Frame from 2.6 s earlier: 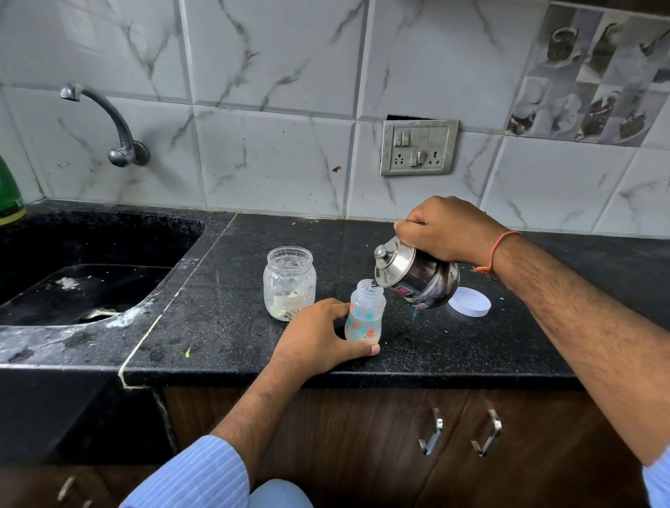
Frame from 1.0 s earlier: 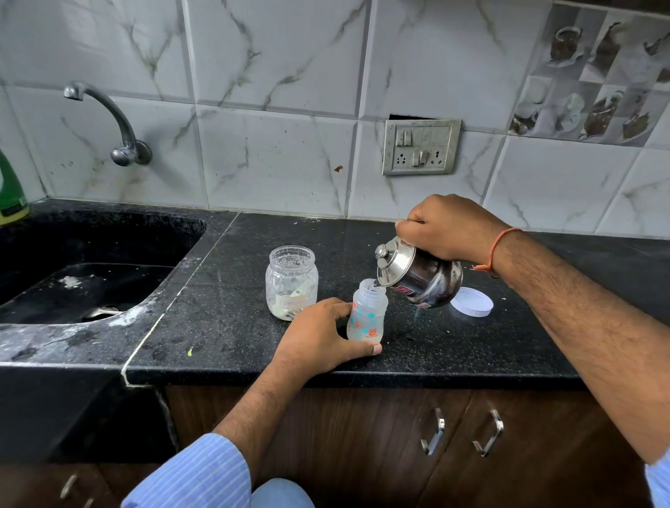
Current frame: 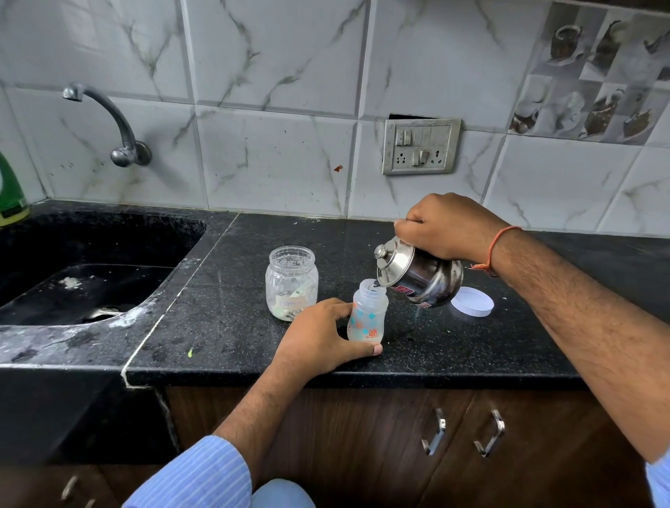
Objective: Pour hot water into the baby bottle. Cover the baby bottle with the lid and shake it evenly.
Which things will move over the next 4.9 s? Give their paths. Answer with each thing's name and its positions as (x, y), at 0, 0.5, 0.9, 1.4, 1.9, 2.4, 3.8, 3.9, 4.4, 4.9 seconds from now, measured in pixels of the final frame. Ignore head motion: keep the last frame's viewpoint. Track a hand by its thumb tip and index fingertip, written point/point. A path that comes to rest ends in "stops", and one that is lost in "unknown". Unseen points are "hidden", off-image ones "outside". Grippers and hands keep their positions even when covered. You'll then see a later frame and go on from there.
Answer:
small steel kettle: (419, 273) (419, 273) (421, 272) (420, 273) (420, 272) (421, 272) (419, 301) (416, 299) (384, 271) (375, 267)
right hand: (398, 224)/(429, 243) (399, 224)/(429, 242) (398, 223)/(429, 242) (398, 224)/(428, 242) (398, 223)/(428, 241) (398, 223)/(427, 242) (438, 266)/(425, 282) (434, 267)/(424, 282) (395, 254)/(389, 267) (385, 246)/(391, 256)

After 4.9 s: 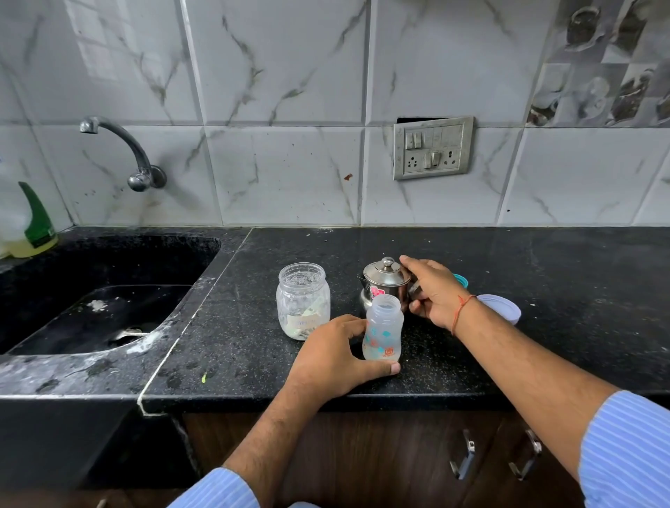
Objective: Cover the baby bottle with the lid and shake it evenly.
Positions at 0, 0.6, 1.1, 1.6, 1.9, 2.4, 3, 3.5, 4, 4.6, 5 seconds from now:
teal bottle lid with clear cap: (461, 282) (461, 282) (453, 289) (430, 303) (401, 302) (386, 302) (402, 296) (405, 305) (410, 310) (405, 307) (410, 306)
right hand: (399, 256)/(405, 266) (446, 280)/(461, 262) (430, 297)/(449, 279) (406, 320)/(399, 275) (395, 322)/(381, 274) (385, 321)/(386, 277) (386, 309)/(392, 270) (383, 317)/(392, 277) (386, 315)/(394, 278) (389, 312)/(389, 279) (392, 307)/(393, 278)

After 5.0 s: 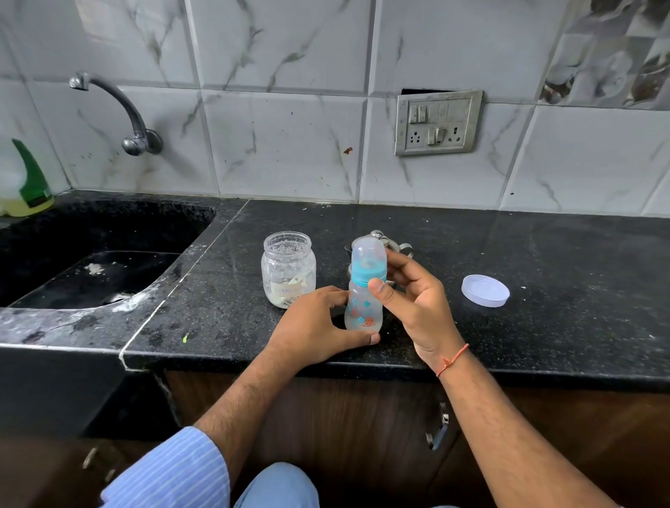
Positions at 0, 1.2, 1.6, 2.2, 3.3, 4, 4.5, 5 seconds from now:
left hand: (378, 335)/(367, 307) (377, 336)/(366, 302) (378, 335)/(365, 300) (380, 336)/(365, 305) (365, 327)/(367, 291) (380, 330)/(356, 296) (373, 327)/(352, 295) (371, 322)/(359, 296)
right hand: (374, 278)/(378, 250) (363, 294)/(378, 250) (365, 296)/(379, 252) (373, 287)/(381, 246) (367, 291)/(373, 255) stops

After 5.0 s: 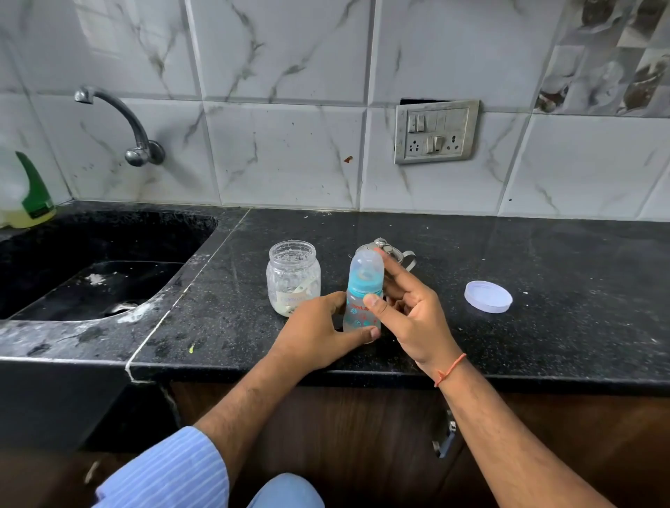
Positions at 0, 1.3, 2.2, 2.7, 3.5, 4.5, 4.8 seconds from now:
clear baby bottle with colorful print: (361, 314) (365, 313) (445, 259) (431, 264) (408, 291) (445, 261) (400, 297)
teal bottle lid with clear cap: (366, 274) (368, 272) (508, 255) (489, 254) (452, 253) (504, 262) (442, 256)
left hand: (377, 330)/(364, 304) (373, 335)/(364, 311) (395, 363)/(371, 286) (393, 359)/(364, 283) (391, 360)/(365, 286) (393, 361)/(369, 290) (391, 354)/(373, 297)
right hand: (368, 299)/(377, 256) (347, 317)/(364, 248) (443, 251)/(483, 241) (434, 249)/(482, 234) (420, 260)/(464, 230) (443, 251)/(484, 243) (419, 262)/(456, 235)

